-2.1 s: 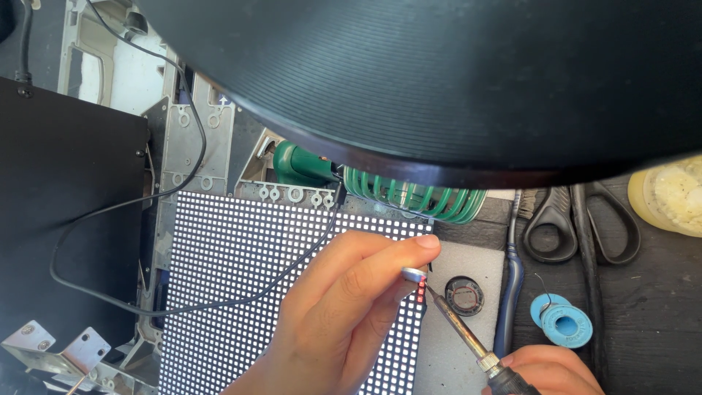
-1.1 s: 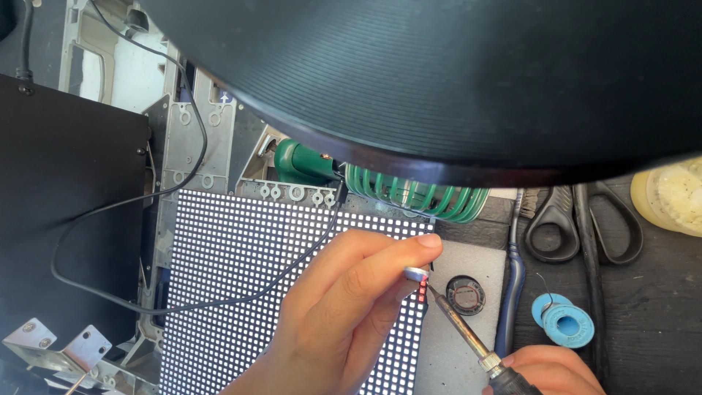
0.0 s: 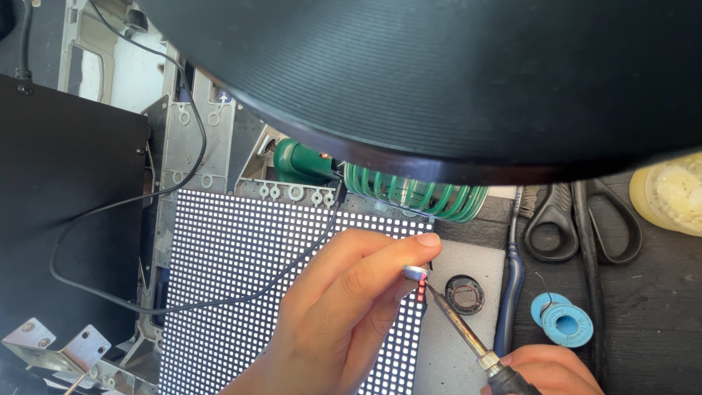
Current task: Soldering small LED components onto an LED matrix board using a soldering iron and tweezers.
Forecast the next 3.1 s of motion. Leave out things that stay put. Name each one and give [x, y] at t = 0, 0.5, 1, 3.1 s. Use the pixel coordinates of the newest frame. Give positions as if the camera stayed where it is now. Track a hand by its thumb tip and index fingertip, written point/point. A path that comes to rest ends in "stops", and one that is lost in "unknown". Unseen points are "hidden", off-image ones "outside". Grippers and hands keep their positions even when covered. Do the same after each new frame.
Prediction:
soldering iron: [484, 354] [484, 355] [487, 355] [527, 359]
silver tweezers: [416, 273] [416, 274] [416, 273] [393, 263]
left hand: [408, 284]/[428, 246] [408, 285]/[428, 246] [408, 284]/[428, 246] [399, 305]/[415, 258]

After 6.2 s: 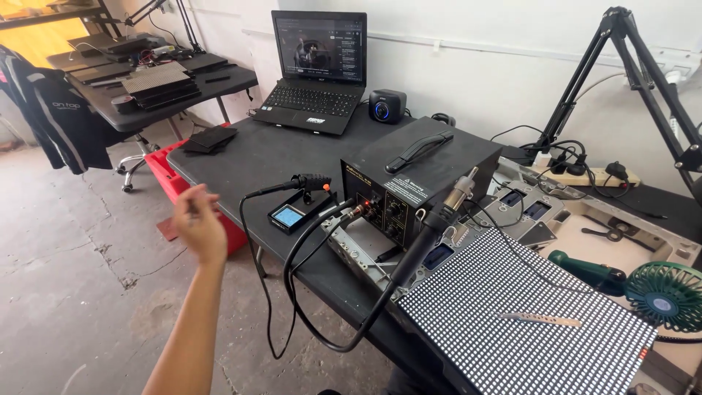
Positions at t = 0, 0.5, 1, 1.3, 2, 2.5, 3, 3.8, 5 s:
black tweezers: hidden hidden [663, 310] [669, 316] [666, 316] [655, 323] [652, 323] [645, 323] [641, 318]
small black spool of copper wire: outside outside outside [636, 394] [654, 394] [666, 390] [673, 386] [685, 390] [665, 393]
left hand: [200, 190]/[208, 190] [499, 356]/[515, 338] outside/[700, 325] outside [684, 332]/[698, 319] [674, 340]/[680, 322] [672, 340]/[676, 324] [665, 339]/[669, 323] [661, 332]/[663, 319]

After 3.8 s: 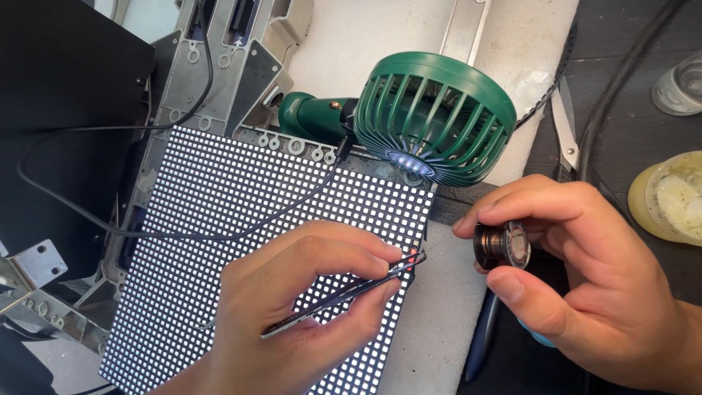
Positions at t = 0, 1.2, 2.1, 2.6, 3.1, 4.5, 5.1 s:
black tweezers: [344, 294] [334, 292] stops
small black spool of copper wire: [502, 246] [475, 260] [469, 268] [467, 269] [469, 272] [470, 276] [471, 278]
left hand: [398, 289]/[387, 267] [388, 280]/[375, 265] [381, 278]/[370, 265] [380, 276]/[371, 262] [380, 276]/[372, 262] [387, 280]/[374, 265] [387, 283]/[375, 266]
right hand: [505, 275]/[491, 217] [461, 293]/[455, 229] [453, 303]/[442, 225] [453, 306]/[441, 225] [455, 305]/[444, 238] [455, 309]/[443, 248] [455, 311]/[444, 247]

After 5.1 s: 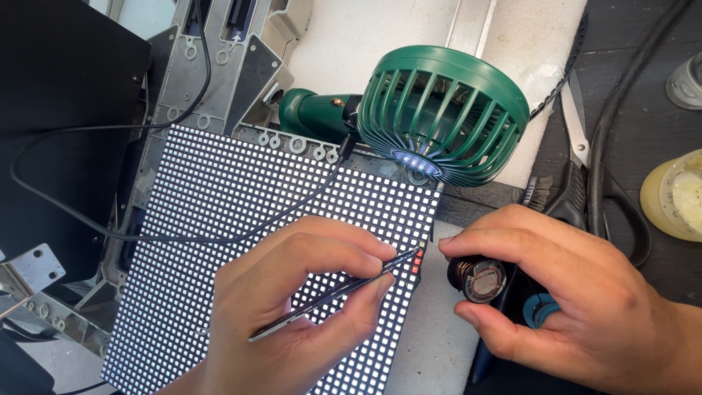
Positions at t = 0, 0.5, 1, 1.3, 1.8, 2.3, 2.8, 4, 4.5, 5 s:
small black spool of copper wire: [478, 278] [477, 278] [478, 278] [478, 277] [477, 278] [478, 277] [473, 279] [469, 291] [475, 281] [483, 273]
left hand: [391, 285]/[378, 267] [392, 285]/[380, 266] [393, 284]/[380, 266] [393, 284]/[381, 264] [391, 283]/[382, 265] [394, 284]/[383, 265] [396, 281]/[384, 263] [398, 283]/[387, 263] [394, 277]/[382, 257] [402, 287]/[392, 263]
right hand: [462, 312]/[450, 246] [464, 313]/[448, 244] [464, 315]/[448, 245] [463, 313]/[446, 247] [464, 315]/[447, 248] [463, 312]/[454, 239] [460, 315]/[445, 247] [456, 321]/[441, 251] [457, 316]/[454, 247] [462, 307]/[466, 240]

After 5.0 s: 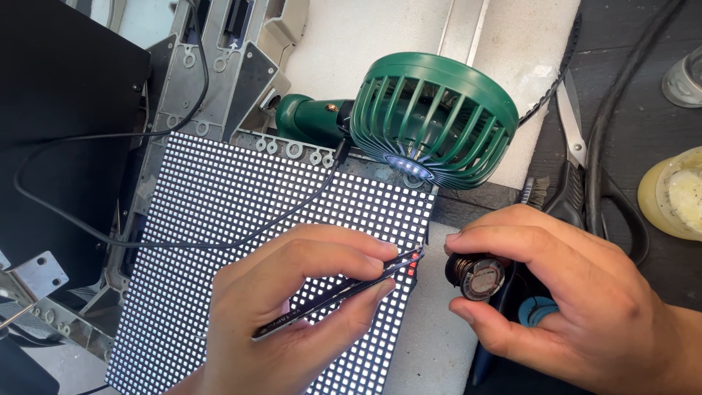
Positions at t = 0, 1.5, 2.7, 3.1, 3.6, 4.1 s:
small black spool of copper wire: [476, 274] [470, 295] [458, 288] stops
right hand: [456, 309]/[458, 242] [455, 329]/[441, 250] [465, 315]/[427, 296] [446, 336]/[433, 298] [451, 308]/[438, 302] [444, 322]/[439, 306]

